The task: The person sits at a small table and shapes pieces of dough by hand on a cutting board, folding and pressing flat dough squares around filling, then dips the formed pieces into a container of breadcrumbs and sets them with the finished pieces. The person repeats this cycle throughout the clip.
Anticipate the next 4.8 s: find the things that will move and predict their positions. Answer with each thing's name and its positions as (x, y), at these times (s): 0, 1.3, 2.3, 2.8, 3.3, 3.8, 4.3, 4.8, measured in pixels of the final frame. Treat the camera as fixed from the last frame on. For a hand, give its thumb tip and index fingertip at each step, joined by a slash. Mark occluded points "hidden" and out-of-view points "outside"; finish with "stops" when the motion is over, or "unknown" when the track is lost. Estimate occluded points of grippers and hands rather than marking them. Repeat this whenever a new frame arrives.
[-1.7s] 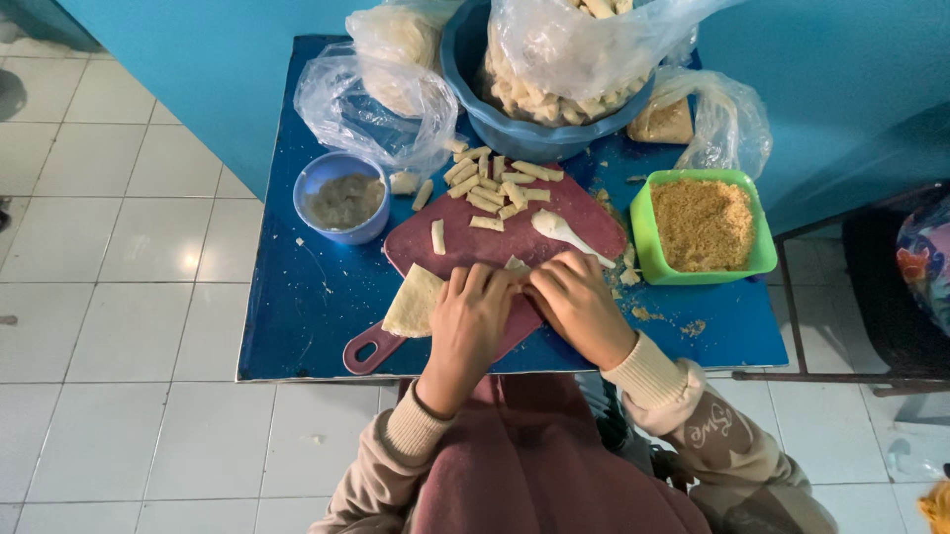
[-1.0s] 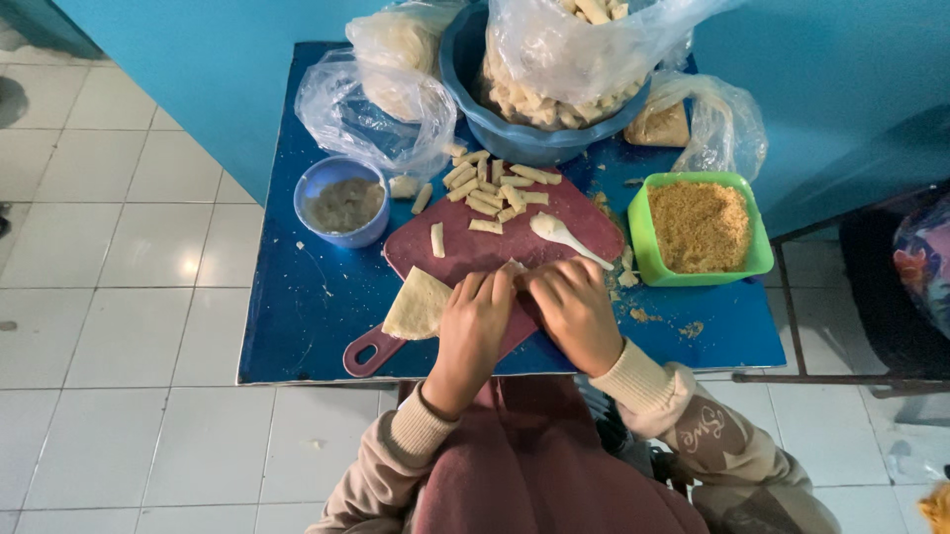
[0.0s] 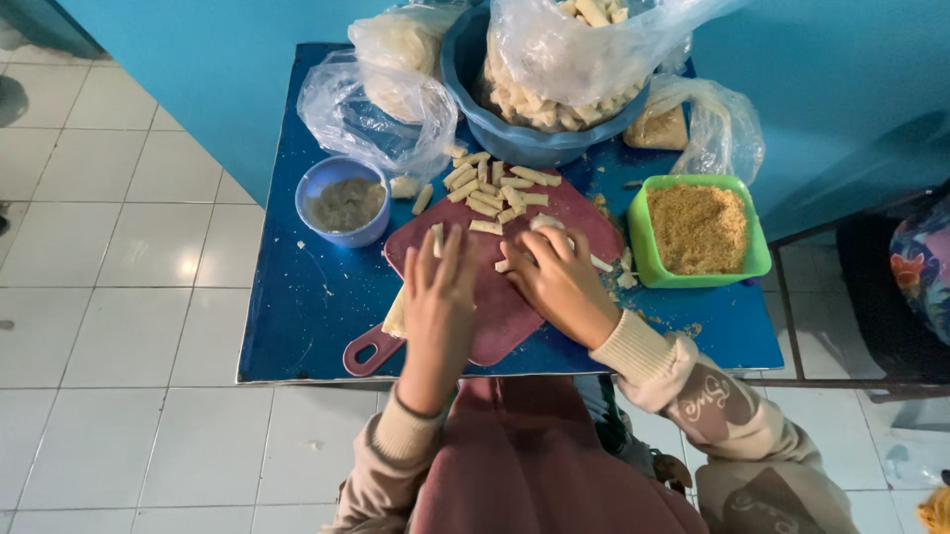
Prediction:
left hand: (461, 282)/(467, 235) (439, 302)/(439, 297) (438, 299)/(431, 294) (436, 300)/(431, 288) (439, 299)/(434, 293) (446, 302)/(437, 290) (444, 298)/(445, 291) (445, 300)/(446, 296)
right hand: (512, 281)/(505, 247) (467, 311)/(468, 295) (472, 316)/(462, 306) (468, 318)/(464, 306) (475, 330)/(456, 309) (477, 320)/(457, 295) (487, 317)/(470, 299) (481, 322)/(464, 305)

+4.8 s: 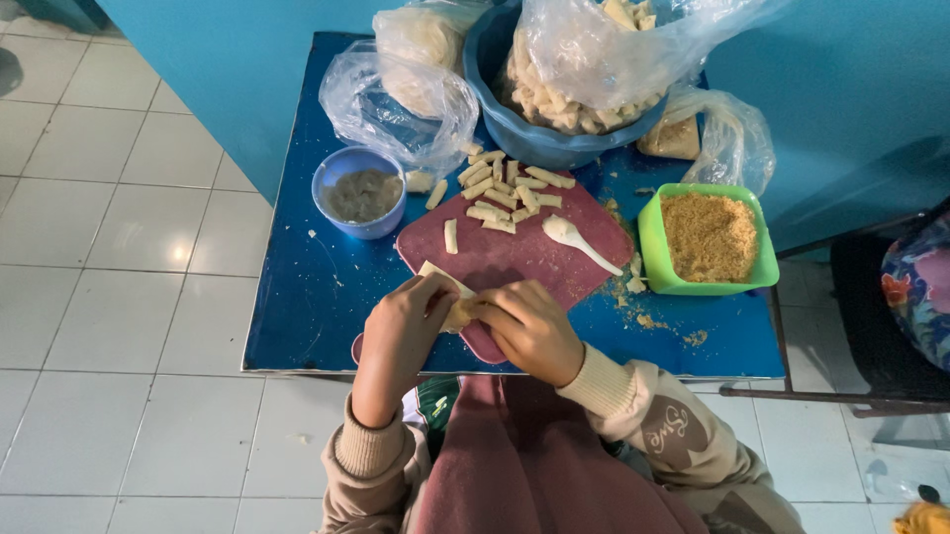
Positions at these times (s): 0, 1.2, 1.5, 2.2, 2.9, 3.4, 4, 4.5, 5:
white plastic spoon: (574, 239) (570, 239) (557, 247) (554, 260) (562, 244) stops
thin dough wrapper: (457, 307) (529, 284) (530, 293) (531, 294) (527, 293) (532, 293) (529, 295) (515, 296) (516, 293)
left hand: (450, 297)/(451, 293) (550, 303)/(543, 295) (509, 325)/(514, 301) (505, 322)/(514, 299) (503, 303)/(496, 295) (499, 303)/(501, 281) (506, 311)/(496, 288) (512, 318)/(496, 284) (514, 310)/(495, 280)
right hand: (485, 320)/(469, 303) (576, 251)/(577, 224) (581, 268)/(561, 248) (572, 287)/(549, 269) (574, 276)/(569, 266) (666, 259)/(659, 232) (684, 241)/(685, 241) (523, 305)/(523, 292) (525, 308)/(527, 293)

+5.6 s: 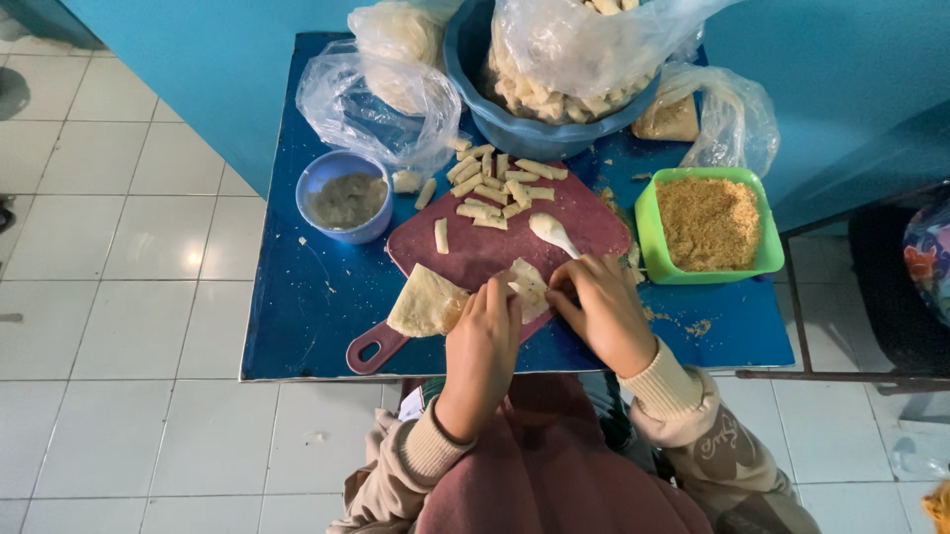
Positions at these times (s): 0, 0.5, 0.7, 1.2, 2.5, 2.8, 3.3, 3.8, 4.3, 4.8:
thin dough wrapper: (527, 291) (530, 284) (529, 283) (524, 290) (521, 280) (522, 274) (519, 269) (511, 260) (519, 194) (519, 194)
left hand: (517, 300)/(508, 284) (530, 304)/(527, 291) (530, 303)/(527, 293) (529, 328)/(520, 300) (521, 306)/(516, 280) (516, 292)/(513, 284) (510, 283)/(511, 267) (445, 288)/(445, 256) (479, 312)/(458, 285) (448, 289)/(437, 289)
right hand: (548, 295)/(557, 283) (546, 292)/(562, 270) (548, 285)/(558, 266) (537, 299)/(538, 282) (536, 305)/(530, 283) (540, 293)/(535, 279) (536, 304)/(528, 279) (511, 280)/(512, 234) (524, 220)/(519, 183) (488, 318)/(469, 296)

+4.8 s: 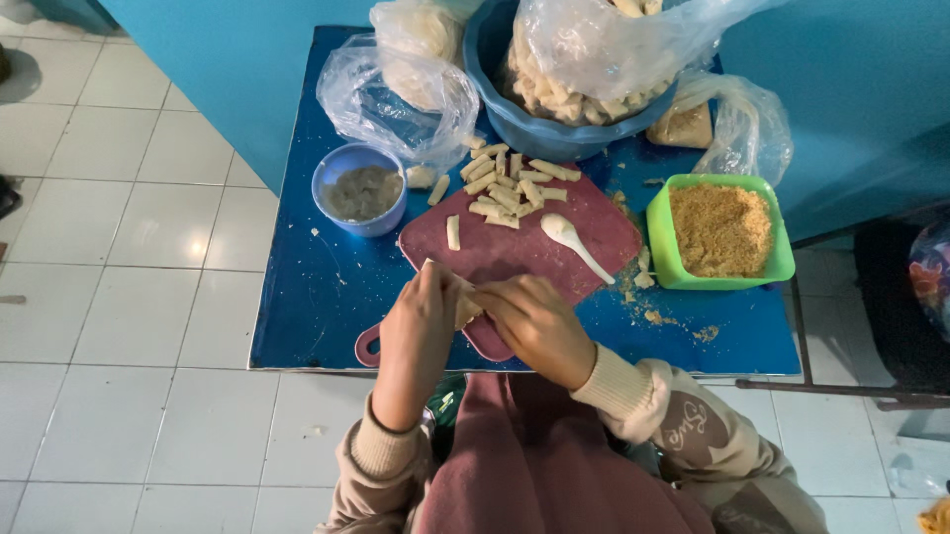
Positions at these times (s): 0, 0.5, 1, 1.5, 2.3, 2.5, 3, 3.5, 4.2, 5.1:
white plastic spoon: (572, 242) (572, 242) (569, 241) (542, 250) (584, 219) (577, 235) stops
thin dough wrapper: (454, 292) (364, 267) (527, 279) (527, 281) stops
left hand: (454, 286)/(444, 286) (346, 251)/(344, 250) (536, 299)/(521, 283) (529, 323)/(535, 295) (533, 322)/(537, 298) (534, 324)/(537, 298) (493, 310)/(500, 282) (497, 298)/(485, 282) (504, 294)/(494, 277) (512, 299)/(496, 280)
right hand: (494, 316)/(476, 294) (492, 319)/(467, 293) (575, 255)/(579, 228) (554, 280)/(531, 257) (597, 250)/(589, 234) (593, 273)/(580, 260) (689, 241)/(689, 219) (687, 260)/(687, 251) (544, 282)/(547, 275) (556, 282)/(556, 273)

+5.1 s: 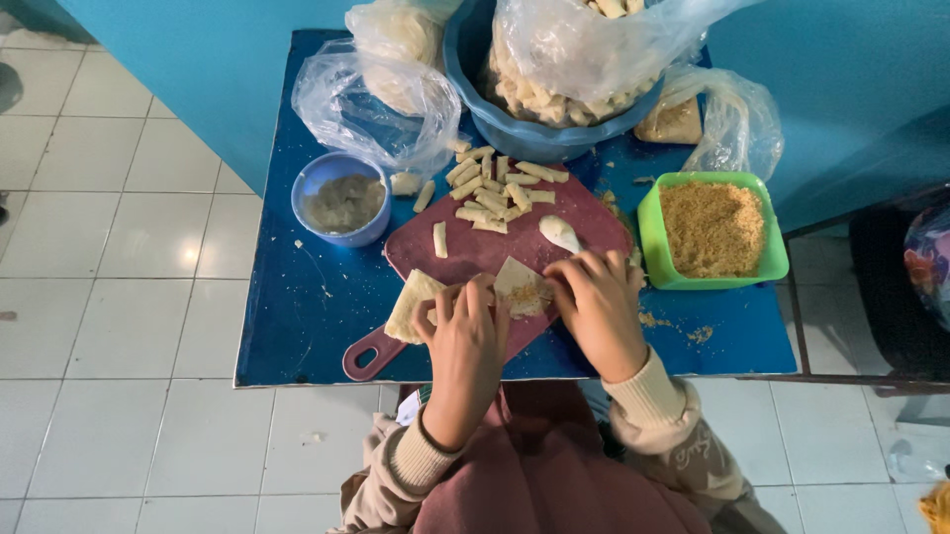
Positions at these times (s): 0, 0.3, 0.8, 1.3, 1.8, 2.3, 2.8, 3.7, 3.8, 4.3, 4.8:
thin dough wrapper: (522, 289) (521, 288) (517, 283) (518, 286) (519, 287) (515, 281) (518, 278) (514, 270) (514, 271) (502, 263) (507, 244)
left hand: (505, 303)/(488, 285) (508, 304)/(504, 287) (519, 308)/(516, 294) (519, 320)/(518, 295) (511, 321)/(518, 297) (513, 300)/(509, 294) (513, 285)/(504, 278) (501, 299)/(508, 275) (500, 306)/(508, 274) (450, 302)/(453, 250) (461, 325)/(444, 291)
right hand: (549, 284)/(549, 275) (542, 290)/(549, 282) (537, 289)/(537, 275) (548, 303)/(528, 280) (546, 308)/(538, 288) (534, 320)/(528, 296) (527, 290)/(529, 276) (529, 288)/(527, 271) (531, 296)/(525, 275) (518, 277)/(508, 247) (509, 246)/(514, 234)

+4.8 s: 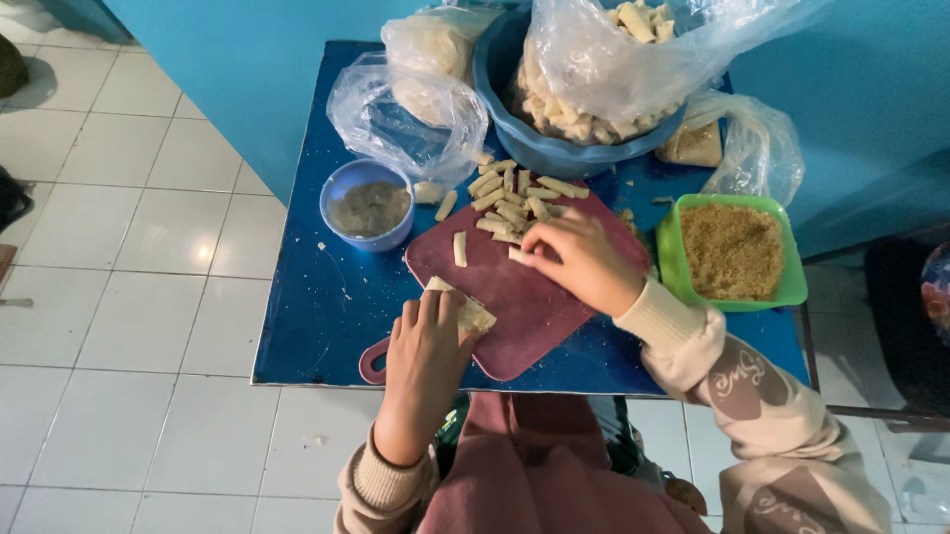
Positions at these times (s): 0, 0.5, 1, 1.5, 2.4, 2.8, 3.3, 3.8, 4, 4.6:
white plastic spoon: (587, 254) (587, 254) (587, 254) (587, 254) (549, 268) (540, 271) (573, 250) (539, 277) (538, 270) (580, 238)
thin dough wrapper: (521, 257) (508, 238) stops
thin dough wrapper: hidden hidden (463, 308) (395, 292) (535, 307) stops
left hand: (472, 335)/(457, 300) (476, 335)/(461, 304) (462, 323)/(452, 310) (393, 292)/(392, 284) (506, 329)/(508, 303) stops
right hand: (523, 258)/(528, 247) (508, 312)/(499, 294) (499, 333)/(488, 310) (506, 337)/(480, 310) (574, 300)/(544, 272) (550, 300)/(530, 274) (591, 281)/(576, 258) (547, 300)/(530, 281) (547, 294)/(532, 272) (588, 271)/(580, 255)

